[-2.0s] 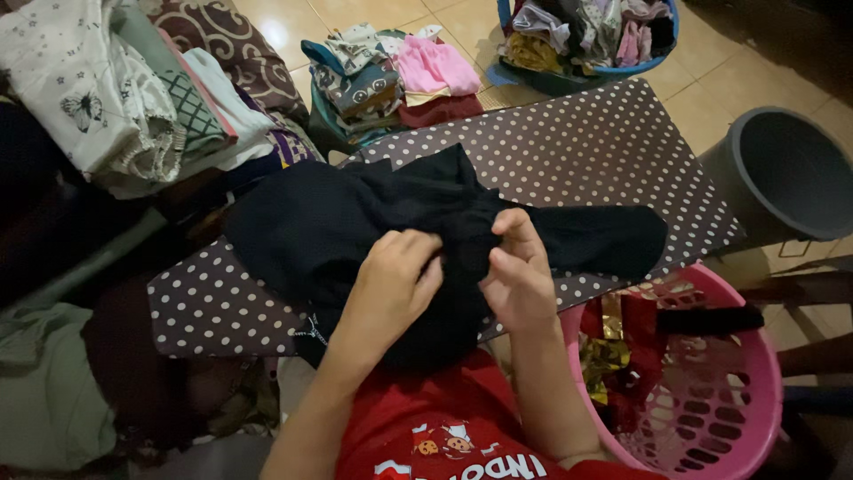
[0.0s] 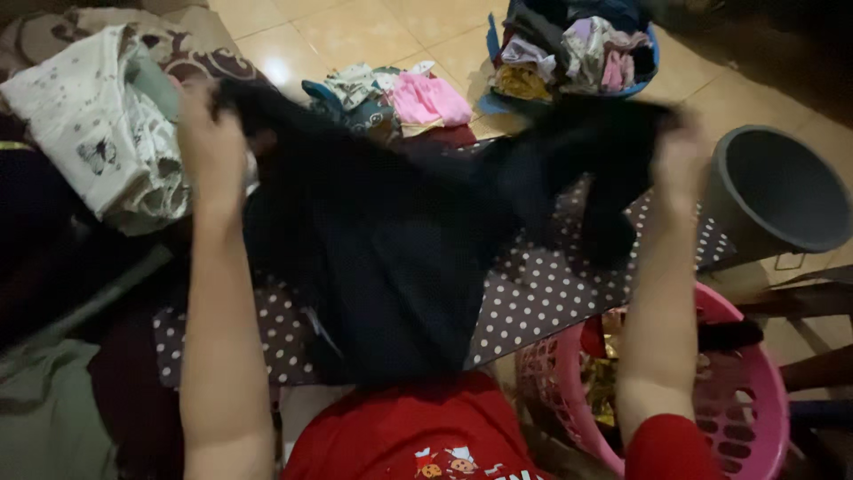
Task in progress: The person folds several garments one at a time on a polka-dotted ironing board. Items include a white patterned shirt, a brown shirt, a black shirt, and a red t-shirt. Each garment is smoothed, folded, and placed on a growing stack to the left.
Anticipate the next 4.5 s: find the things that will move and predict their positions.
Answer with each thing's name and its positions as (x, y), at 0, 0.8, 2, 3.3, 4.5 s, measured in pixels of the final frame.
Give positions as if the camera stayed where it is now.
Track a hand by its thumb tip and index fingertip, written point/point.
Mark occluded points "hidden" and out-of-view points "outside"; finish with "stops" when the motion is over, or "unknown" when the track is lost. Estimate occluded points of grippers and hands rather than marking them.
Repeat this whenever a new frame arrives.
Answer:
black button-up shirt: (400, 240) (453, 219) (426, 224) (442, 243) (435, 253)
left hand: (225, 93)/(224, 65) (463, 319)/(451, 242) (257, 329)/(282, 309) (360, 364)/(363, 354) (291, 410)/(314, 384)
right hand: (671, 118)/(671, 101) (557, 259)/(541, 246) (615, 234)/(593, 223) (713, 258)/(743, 232) (668, 295)/(664, 284)

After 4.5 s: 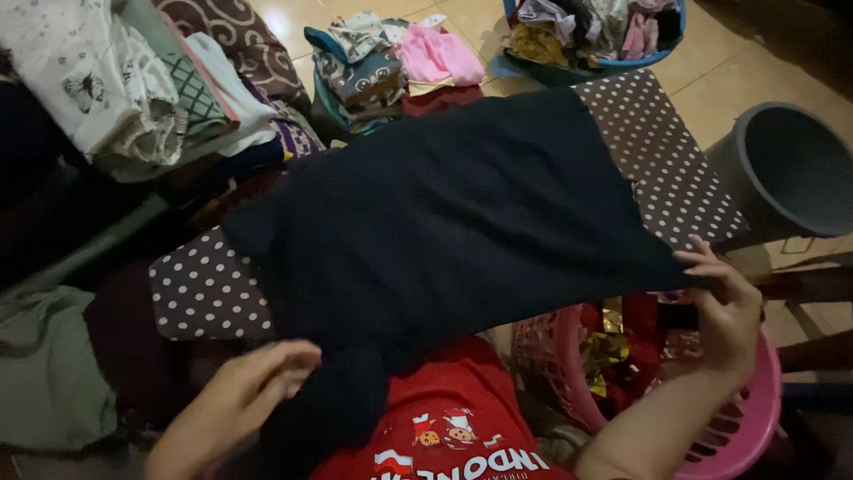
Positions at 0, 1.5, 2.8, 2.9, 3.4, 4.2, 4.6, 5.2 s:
black button-up shirt: (446, 227) (405, 201) (404, 219) (407, 222) (425, 233) (437, 220) (424, 214) (427, 217)
left hand: (293, 378)/(317, 353) (124, 254)/(186, 207) (256, 316)/(244, 306) (259, 312)/(251, 298) (262, 324)/(262, 309) (244, 320)/(241, 310) (250, 323)/(246, 307) (242, 316)/(244, 307)
right hand: (686, 283)/(684, 271) (648, 178)/(645, 164) (574, 197)/(576, 178) (475, 215)/(460, 192) (396, 201)/(368, 188) (643, 190)/(628, 165) (595, 210)/(588, 172) (641, 171)/(630, 178)

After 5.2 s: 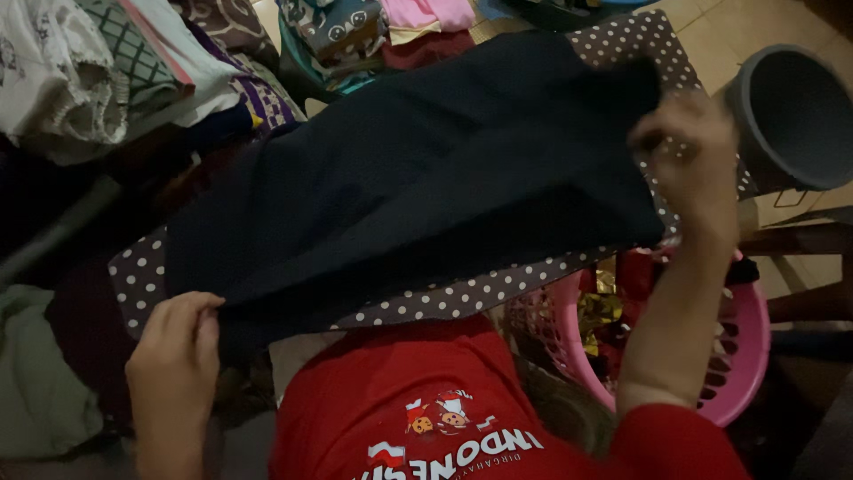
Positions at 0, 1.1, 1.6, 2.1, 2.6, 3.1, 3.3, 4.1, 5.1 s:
black button-up shirt: (413, 193) (398, 199) (388, 199) (398, 219) (400, 196) (398, 212) (400, 210) (403, 203) (408, 216)
left hand: (210, 308)/(213, 297) (218, 277)/(206, 266) (263, 345)/(266, 291) (229, 343)/(240, 328) (216, 243)/(206, 227) (267, 151)/(261, 171) (256, 120)/(252, 104) (223, 159)/(205, 132) (213, 208)/(224, 186)
right hand: (648, 138)/(637, 145) (587, 190)/(616, 157) (581, 164)/(592, 147) (368, 205)/(363, 188) (392, 128)/(385, 117) (533, 32)/(551, 39) (521, 36)/(528, 34) (569, 146)/(588, 99) (548, 133)/(547, 123)

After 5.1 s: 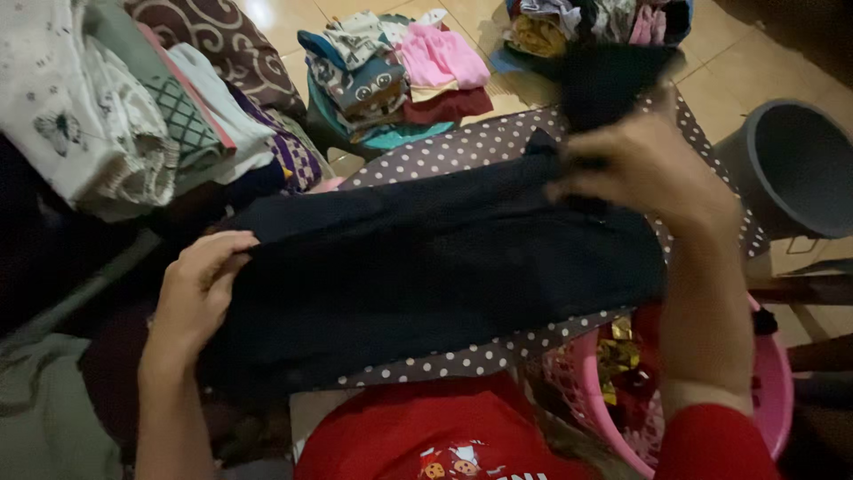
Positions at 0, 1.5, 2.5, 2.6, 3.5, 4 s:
black button-up shirt: (426, 267) (408, 268) (414, 265) (412, 261) (434, 252) (455, 254)
left hand: (240, 258)/(251, 238) (228, 227)/(217, 219) (237, 274)/(177, 219) (230, 286)/(174, 232) (323, 281)/(323, 270) (319, 230)/(315, 223)
right hand: (561, 188)/(560, 177) (550, 116)/(552, 112) (571, 170)/(598, 140) (575, 171)/(583, 155) (513, 319)/(512, 299) (629, 197)/(633, 161)

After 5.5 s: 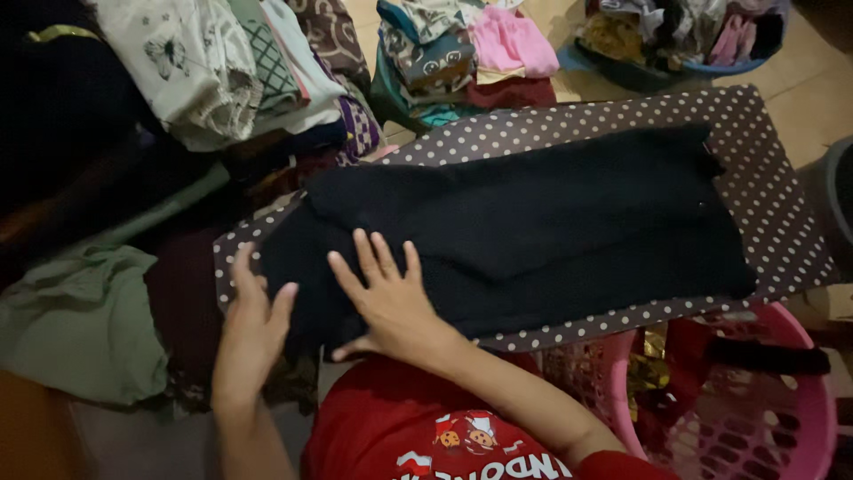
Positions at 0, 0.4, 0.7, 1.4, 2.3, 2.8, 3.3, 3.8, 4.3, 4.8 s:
black button-up shirt: (493, 240) (530, 221) (568, 199) (604, 220) (517, 232) (517, 230) (556, 110) (475, 208) (466, 216) (410, 198)
left hand: (291, 276)/(241, 235) (333, 265)/(305, 216) (367, 227)/(344, 179) (513, 182)/(512, 156) (479, 144)/(481, 117) (472, 203)/(441, 150) (469, 96)/(481, 75) (390, 248)/(394, 227) (420, 222)/(396, 173) (291, 206)/(277, 187)
right hand: (339, 360)/(333, 254) (358, 245)/(341, 193) (574, 177)/(563, 159) (714, 231)/(755, 194) (621, 192)/(631, 191) (573, 224)/(625, 190) (656, 130)/(655, 101) (560, 248)/(554, 232) (496, 225)/(516, 162) (432, 162)/(417, 149)

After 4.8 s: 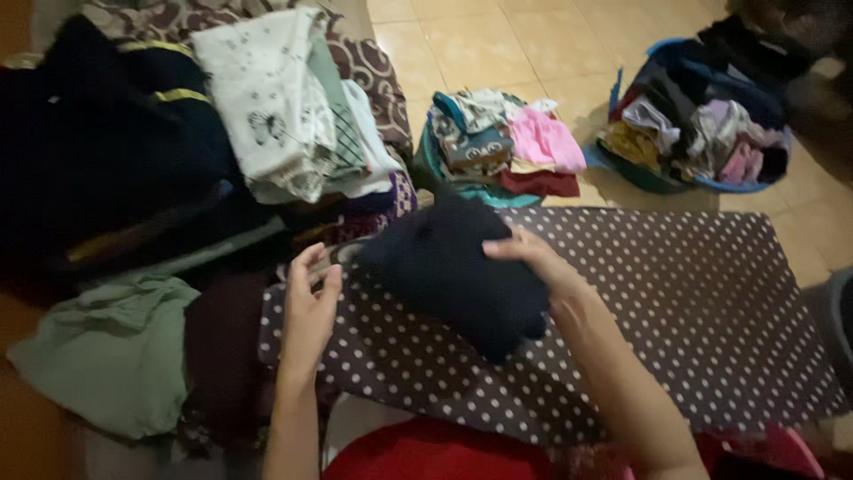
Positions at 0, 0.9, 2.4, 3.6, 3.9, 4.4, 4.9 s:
black button-up shirt: (456, 273) (282, 96) hidden hidden hidden hidden (310, 95)
red printed t-shirt: (686, 451) (686, 451) (686, 451) (705, 419) outside (661, 302) (559, 294)
left hand: (340, 266)/(326, 244) (306, 223)/(288, 201) (708, 387)/(728, 348) (708, 368)/(740, 331) (759, 406)/(771, 337) (559, 259)/(537, 232) (453, 245)/(437, 218)
right hand: (485, 246)/(465, 227) (324, 111)/(346, 86) (768, 425)/(776, 438) (765, 446)/(765, 447) outside (742, 317)/(745, 291) (665, 331)/(676, 318)

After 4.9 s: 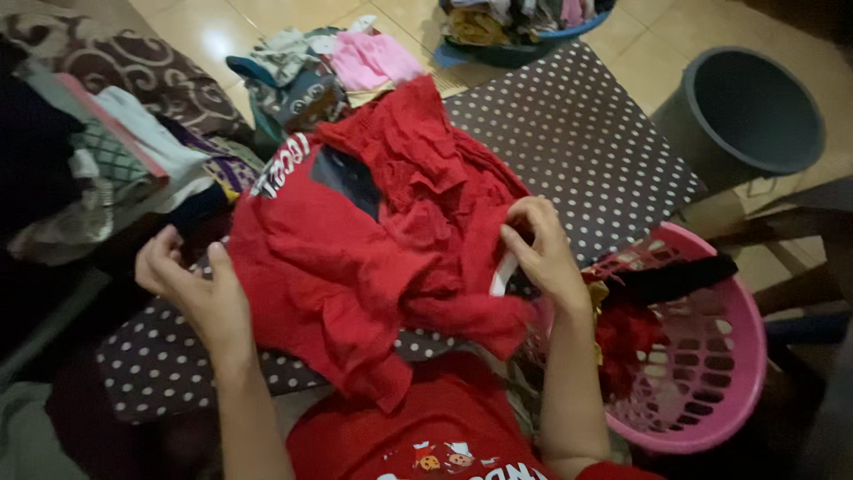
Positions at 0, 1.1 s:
red printed t-shirt: (380, 240) (335, 244)
left hand: (231, 242)/(193, 223) (81, 304)/(110, 292)
right hand: (499, 231)/(506, 213) (508, 265)/(481, 241)

